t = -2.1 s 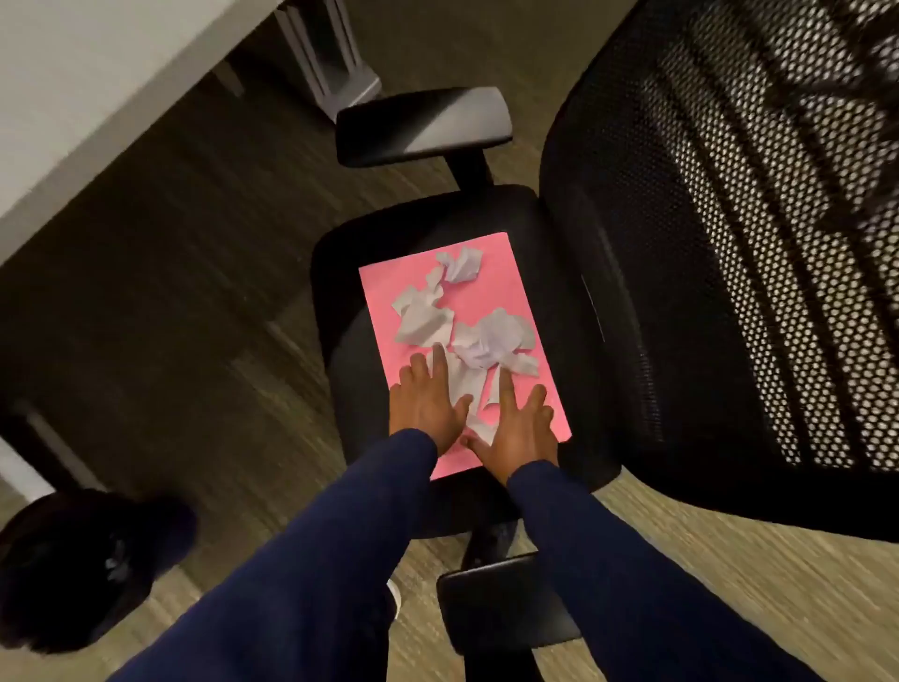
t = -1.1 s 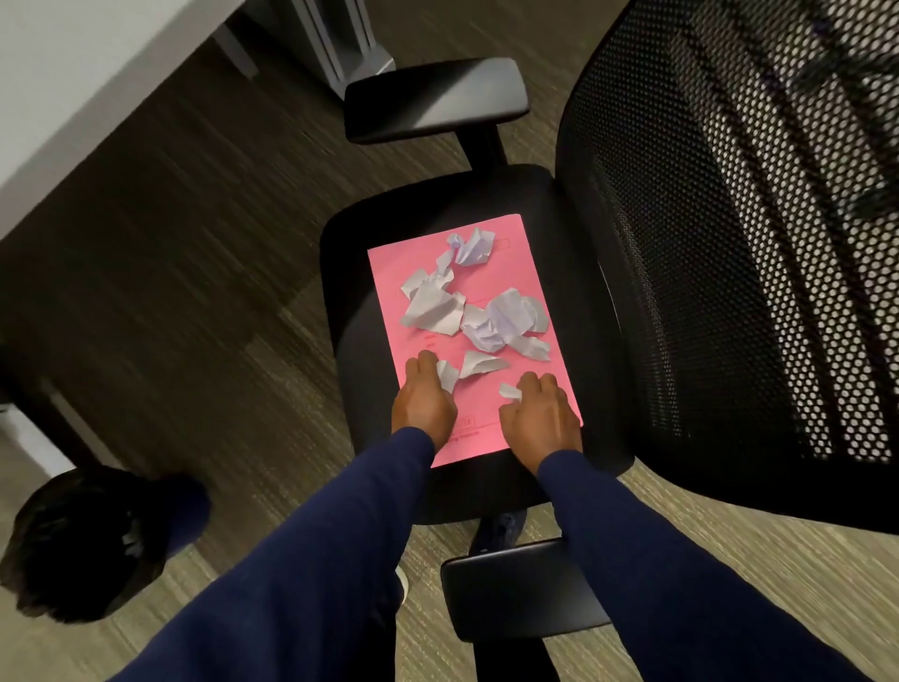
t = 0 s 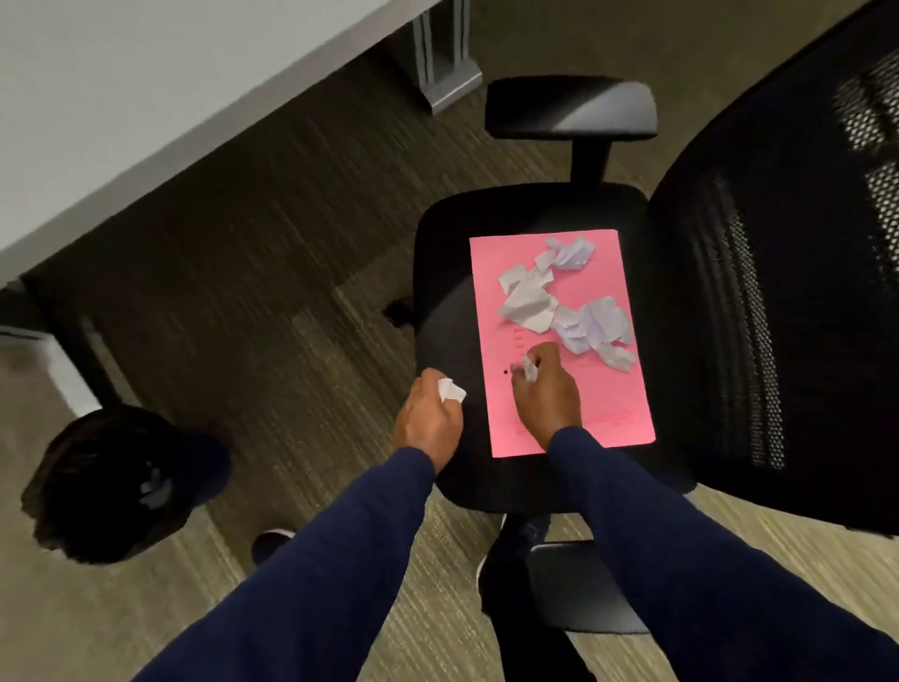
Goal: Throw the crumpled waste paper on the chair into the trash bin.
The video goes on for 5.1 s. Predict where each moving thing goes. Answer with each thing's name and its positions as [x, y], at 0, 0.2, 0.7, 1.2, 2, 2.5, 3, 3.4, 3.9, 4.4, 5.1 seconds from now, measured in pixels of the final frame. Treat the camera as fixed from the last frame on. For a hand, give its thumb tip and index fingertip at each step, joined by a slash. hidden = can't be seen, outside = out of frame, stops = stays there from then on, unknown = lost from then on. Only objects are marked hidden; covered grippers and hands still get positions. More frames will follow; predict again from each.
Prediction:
crumpled white paper scrap: [449, 389] [375, 393] [136, 479] [67, 533] hidden hidden hidden hidden hidden hidden hidden
torn white paper scraps: [528, 368] [447, 396] [201, 455] [103, 495] [57, 492] hidden hidden hidden hidden hidden hidden
small crumpled lavender-white paper: [570, 329] [570, 329] [570, 329] [570, 329] [570, 329] [570, 329] [570, 329] [570, 329] [570, 329] [566, 359] [544, 360]
large crumpled lavender-white paper: [607, 328] [607, 328] [607, 328] [607, 328] [607, 328] [607, 328] [607, 328] [607, 328] [607, 328] [587, 354] [603, 359]
left hand: [447, 401]/[445, 386] [381, 389]/[376, 391] [120, 483]/[141, 480] [57, 533]/[53, 529] [57, 524]/[65, 522] [157, 467]/[162, 476] [361, 386]/[353, 369] [494, 360]/[484, 337] [584, 353]/[577, 303] [563, 364]/[562, 348] [544, 369]/[546, 359]
right hand: [516, 365]/[526, 365] [449, 359]/[447, 373] [210, 418]/[193, 433] [99, 468]/[98, 478] [51, 474]/[85, 487] [164, 438]/[201, 435] [375, 377]/[394, 365] [528, 361]/[554, 336] [592, 355]/[616, 291] [598, 371]/[602, 335] [610, 373]/[605, 350]

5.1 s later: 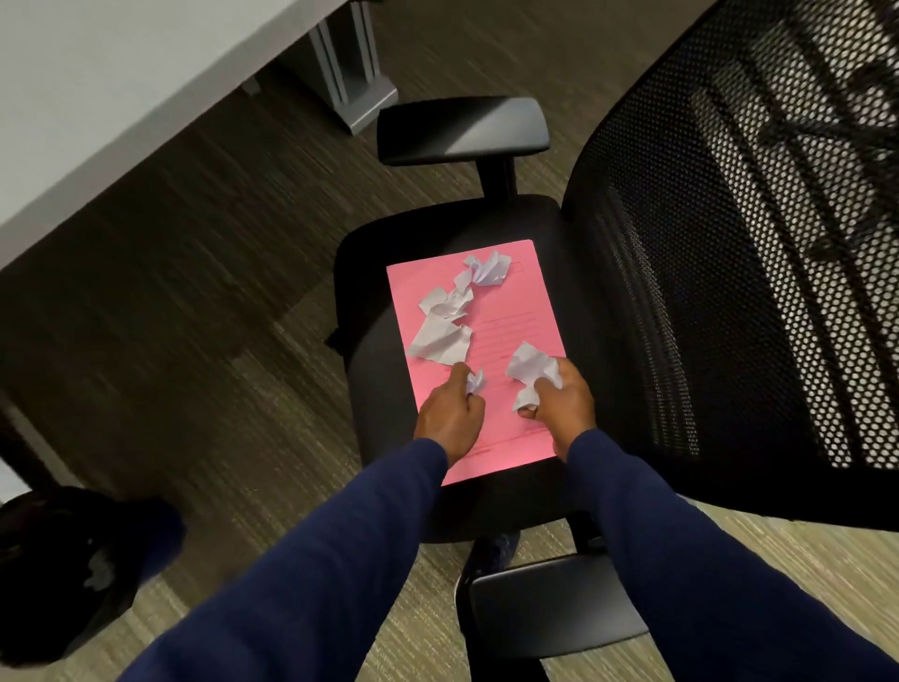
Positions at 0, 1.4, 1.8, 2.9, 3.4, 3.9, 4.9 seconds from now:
small crumpled lavender-white paper: [473, 382] hidden outside hidden hidden hidden hidden
large crumpled lavender-white paper: [532, 373] [102, 540] [4, 589] outside hidden hidden hidden
large crumpled white paper: [441, 340] [441, 340] [441, 340] [441, 340] [441, 340] [441, 340] [451, 370]
small crumpled white paper: [444, 302] [444, 302] [444, 302] [444, 302] [444, 302] [444, 302] [445, 321]
left hand: [473, 392]/[476, 381] [9, 608]/[42, 607] outside outside [112, 498]/[138, 503] [334, 390]/[335, 411] [442, 370]/[435, 361]
right hand: [541, 385]/[532, 363] [106, 514]/[84, 522] [1, 565]/[2, 572] [9, 556]/[10, 583] [132, 472]/[160, 493] [357, 392]/[370, 405] [476, 338]/[443, 307]

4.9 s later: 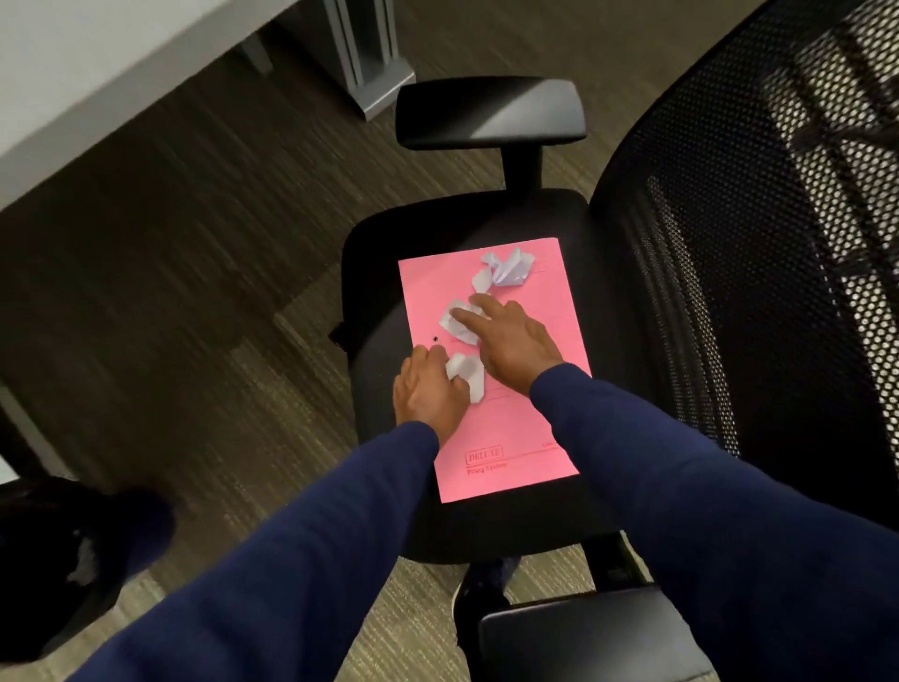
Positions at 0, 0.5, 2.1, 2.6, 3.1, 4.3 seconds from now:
large crumpled white paper: [465, 375] [438, 388] outside outside hidden hidden
small crumpled white paper: [461, 322] [493, 362] outside outside hidden hidden
left hand: [455, 376]/[447, 365] [439, 395]/[439, 376] outside outside outside [467, 319]/[451, 290]
right hand: [494, 342]/[460, 307] [491, 371]/[493, 361] outside outside [15, 554]/[53, 554] [495, 322]/[524, 283]

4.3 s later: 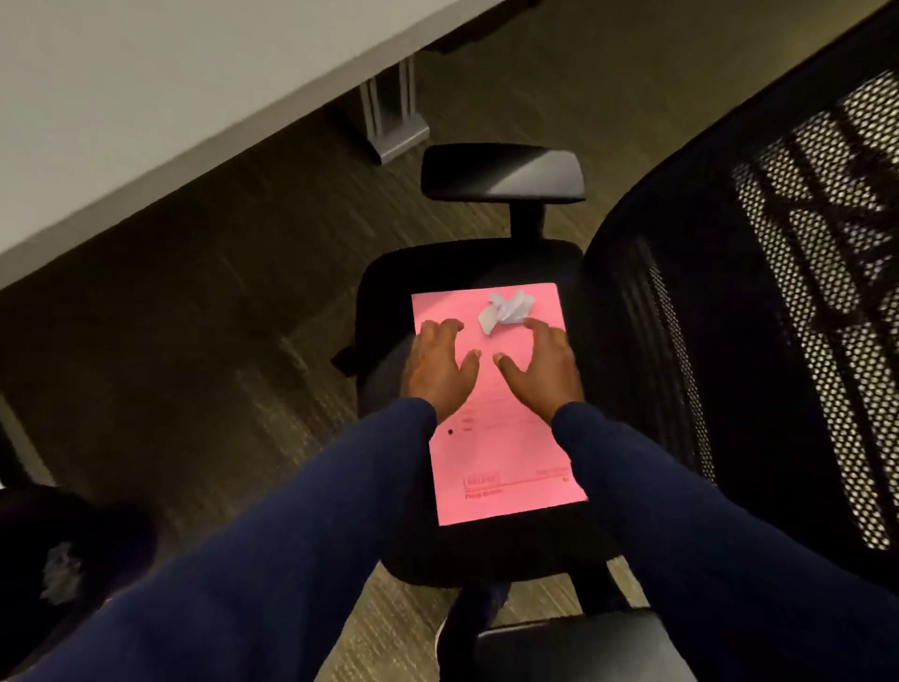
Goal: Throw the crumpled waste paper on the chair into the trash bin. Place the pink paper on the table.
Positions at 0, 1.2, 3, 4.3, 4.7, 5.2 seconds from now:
tiny white paper scrap: [487, 319] [450, 372] outside hidden hidden hidden
crumpled lavender-white paper wad: [513, 307] [495, 389] outside hidden hidden hidden
left hand: [474, 351]/[460, 324] [437, 382]/[459, 372] outside [333, 426]/[339, 418] [443, 426]/[434, 416] [456, 420]/[463, 405]
right hand: [499, 355]/[526, 322] [500, 390]/[500, 385] outside [364, 413]/[378, 400] [511, 412]/[531, 397] [524, 414]/[563, 407]

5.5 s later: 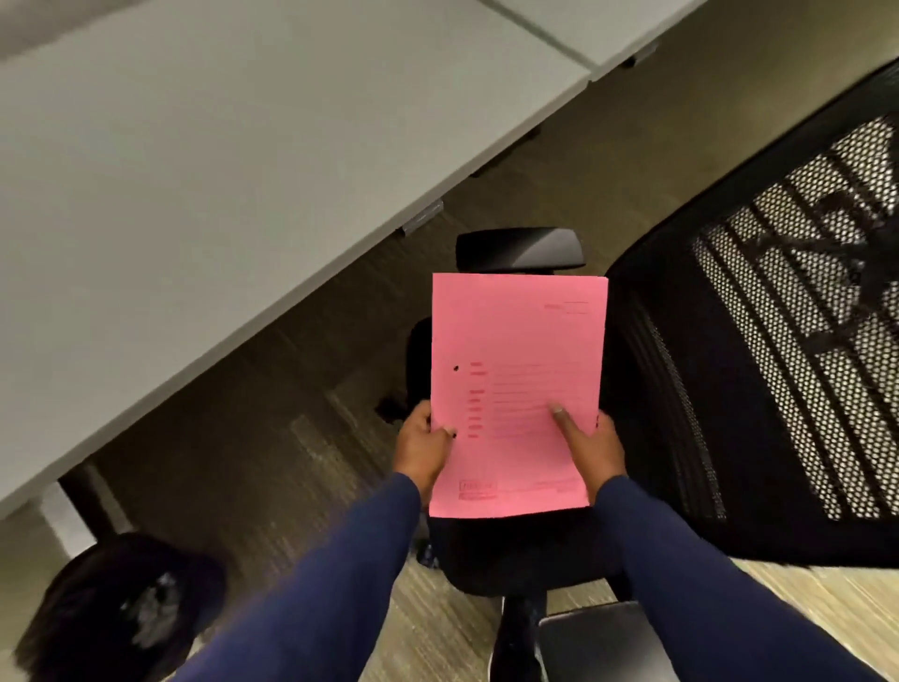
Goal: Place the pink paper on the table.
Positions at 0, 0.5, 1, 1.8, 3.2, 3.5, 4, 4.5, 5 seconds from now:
pink paper folder: [515, 394] [370, 365] [2, 373] outside outside outside outside stops
left hand: [449, 432]/[457, 416] [260, 402]/[268, 391] outside outside outside outside outside outside outside
right hand: [549, 405]/[577, 409] [442, 391]/[446, 387] [78, 391]/[110, 380] outside outside outside outside outside outside

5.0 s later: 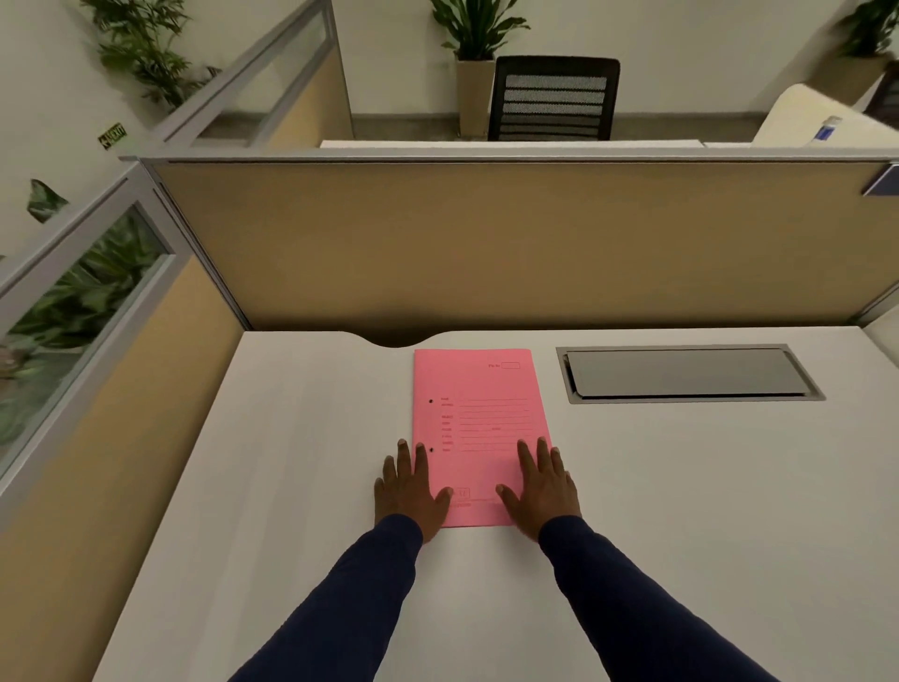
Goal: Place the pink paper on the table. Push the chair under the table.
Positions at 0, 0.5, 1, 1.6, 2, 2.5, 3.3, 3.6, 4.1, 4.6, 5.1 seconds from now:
left hand: [447, 486]/[416, 443] [460, 570]/[424, 510] outside outside outside unknown
right hand: [499, 481]/[525, 437] [518, 560]/[547, 497] outside/[610, 671] outside outside unknown

